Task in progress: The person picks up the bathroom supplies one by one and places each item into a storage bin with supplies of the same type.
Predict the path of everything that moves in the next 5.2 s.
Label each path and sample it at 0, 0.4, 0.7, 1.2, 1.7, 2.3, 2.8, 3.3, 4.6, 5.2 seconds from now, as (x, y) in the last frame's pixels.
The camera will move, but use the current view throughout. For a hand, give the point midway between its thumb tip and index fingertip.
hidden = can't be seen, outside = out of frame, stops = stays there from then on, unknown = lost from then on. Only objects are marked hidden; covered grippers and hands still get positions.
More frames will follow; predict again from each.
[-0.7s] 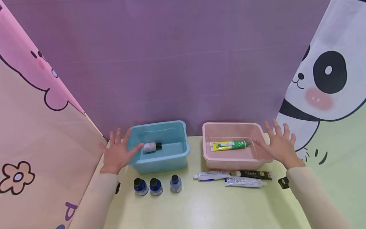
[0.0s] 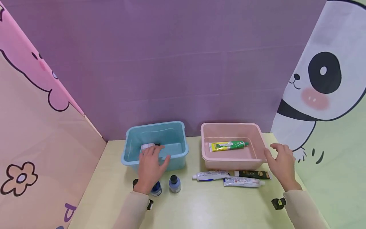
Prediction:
left hand: (163, 150) (184, 157) (196, 157) (198, 149) (197, 146) stops
right hand: (261, 147) (266, 159) (265, 164) (264, 168) (264, 171) (263, 172) (263, 173) (262, 174) (261, 170) (263, 168)

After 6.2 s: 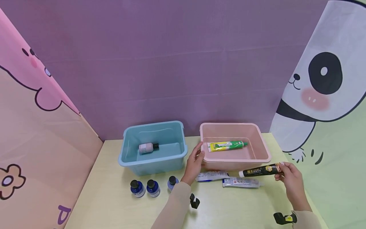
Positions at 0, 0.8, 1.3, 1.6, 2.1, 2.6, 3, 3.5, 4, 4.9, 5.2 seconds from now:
black toothpaste tube: (261, 170) (263, 164) (259, 153) (255, 149) (249, 142) (243, 137) (238, 132) (234, 132) (231, 132) (224, 136) (222, 137)
right hand: (271, 162) (274, 153) (270, 144) (267, 140) (261, 133) (253, 128) (247, 124) (241, 124) (236, 123) (230, 128) (227, 128)

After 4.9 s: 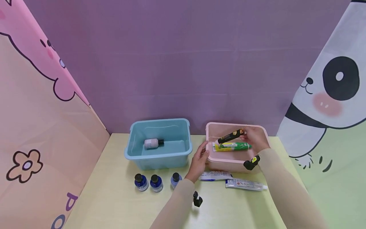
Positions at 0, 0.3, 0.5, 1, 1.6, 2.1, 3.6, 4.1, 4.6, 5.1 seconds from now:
black toothpaste tube: (230, 137) (228, 137) (226, 138) (225, 139) (225, 139) (227, 141) (226, 145) stops
right hand: (236, 129) (233, 129) (232, 129) (230, 130) (230, 131) (232, 133) (234, 135) (242, 140) (244, 158) (235, 174)

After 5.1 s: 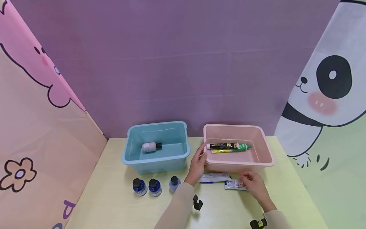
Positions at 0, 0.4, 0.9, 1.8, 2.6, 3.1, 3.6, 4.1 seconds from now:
blue and white Crest toothpaste tube: (213, 177) (213, 177) (213, 178) (215, 177) (220, 176) (225, 177) (232, 176) (240, 168)
right hand: (234, 175) (223, 177) (218, 176) (221, 177) (225, 174) (231, 172) (239, 170) (249, 162)

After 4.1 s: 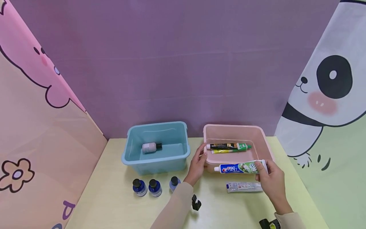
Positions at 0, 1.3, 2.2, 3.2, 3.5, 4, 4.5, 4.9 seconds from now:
blue and white Crest toothpaste tube: (240, 168) (245, 148) (239, 138) (233, 134) (230, 134) (227, 135) (223, 135) (222, 136)
right hand: (249, 162) (253, 138) (245, 130) (237, 128) (233, 127) (230, 129) (226, 130) (224, 132)

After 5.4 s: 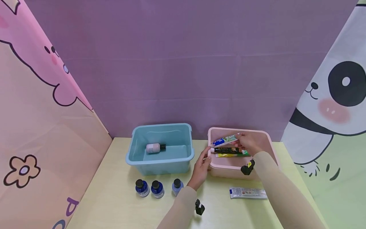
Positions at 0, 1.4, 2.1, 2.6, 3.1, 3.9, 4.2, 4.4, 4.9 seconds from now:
blue and white Crest toothpaste tube: (225, 141) (228, 147) stops
right hand: (228, 137) (236, 144) (235, 144) (235, 144) (235, 144) (241, 144) (244, 156) (245, 166) (247, 182)

